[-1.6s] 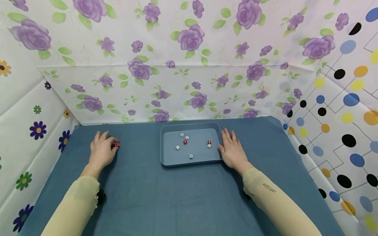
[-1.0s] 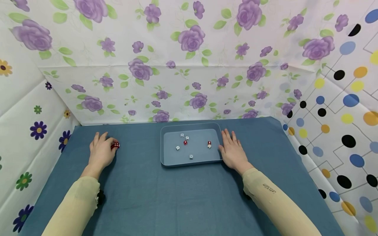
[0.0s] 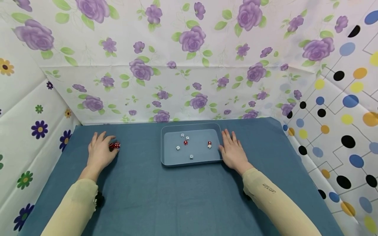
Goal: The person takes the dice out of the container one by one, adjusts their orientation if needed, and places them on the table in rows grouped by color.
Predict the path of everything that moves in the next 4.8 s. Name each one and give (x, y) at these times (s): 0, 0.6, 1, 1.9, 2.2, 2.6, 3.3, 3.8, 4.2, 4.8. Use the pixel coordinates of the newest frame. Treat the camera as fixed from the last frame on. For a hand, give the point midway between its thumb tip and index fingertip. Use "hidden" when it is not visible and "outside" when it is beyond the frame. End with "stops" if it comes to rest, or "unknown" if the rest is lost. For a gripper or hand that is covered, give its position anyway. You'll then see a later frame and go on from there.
left hand: (116, 142) (128, 142) (146, 142) (179, 141) (182, 141) stops

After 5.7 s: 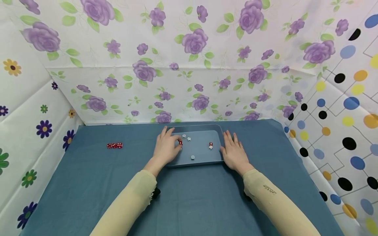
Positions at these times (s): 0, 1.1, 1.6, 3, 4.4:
red die: (181, 142) (152, 143) (138, 146) (124, 145) (124, 145)
left hand: (179, 144) (152, 144) (138, 147) (124, 145) (127, 141)

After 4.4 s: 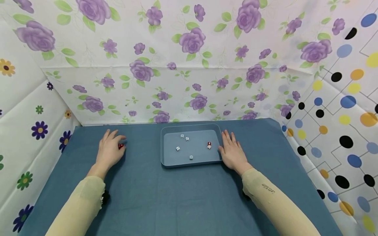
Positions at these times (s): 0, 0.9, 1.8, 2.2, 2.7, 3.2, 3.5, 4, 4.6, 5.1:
red die: (209, 143) (209, 143) (209, 143) (209, 143) hidden hidden hidden hidden (201, 140) (190, 139)
left hand: (125, 142) (173, 136) (206, 139) (208, 139) (207, 140) (205, 142) (205, 142) (204, 142) (200, 142) (188, 141)

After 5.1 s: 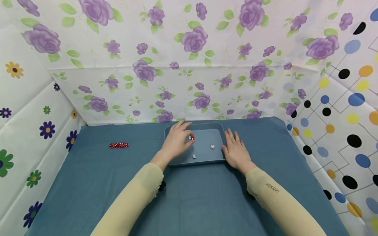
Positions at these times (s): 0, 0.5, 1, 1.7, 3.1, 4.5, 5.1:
red die: (193, 138) (170, 137) (143, 138) (130, 144) (131, 144) hidden (131, 144)
left hand: (191, 140) (170, 138) (144, 140) (131, 144) (132, 143) (154, 140) (177, 146)

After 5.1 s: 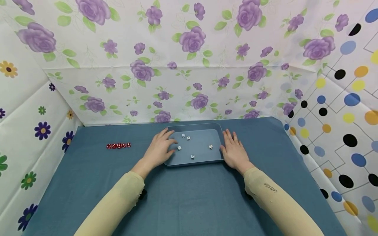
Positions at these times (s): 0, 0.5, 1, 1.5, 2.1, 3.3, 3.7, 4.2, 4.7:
white die: (179, 147) (179, 147) (180, 148) (179, 148) (178, 148) (148, 147) (121, 149) (106, 152) (106, 153)
left hand: (175, 146) (178, 147) (178, 148) (178, 149) (177, 149) (147, 147) (121, 149) (106, 152) (107, 153)

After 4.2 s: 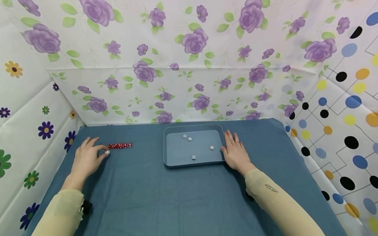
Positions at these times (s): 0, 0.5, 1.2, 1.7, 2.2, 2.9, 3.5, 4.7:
left hand: (108, 152) (109, 153) (109, 154) (108, 154) (108, 153) (128, 148) (165, 150) (193, 155)

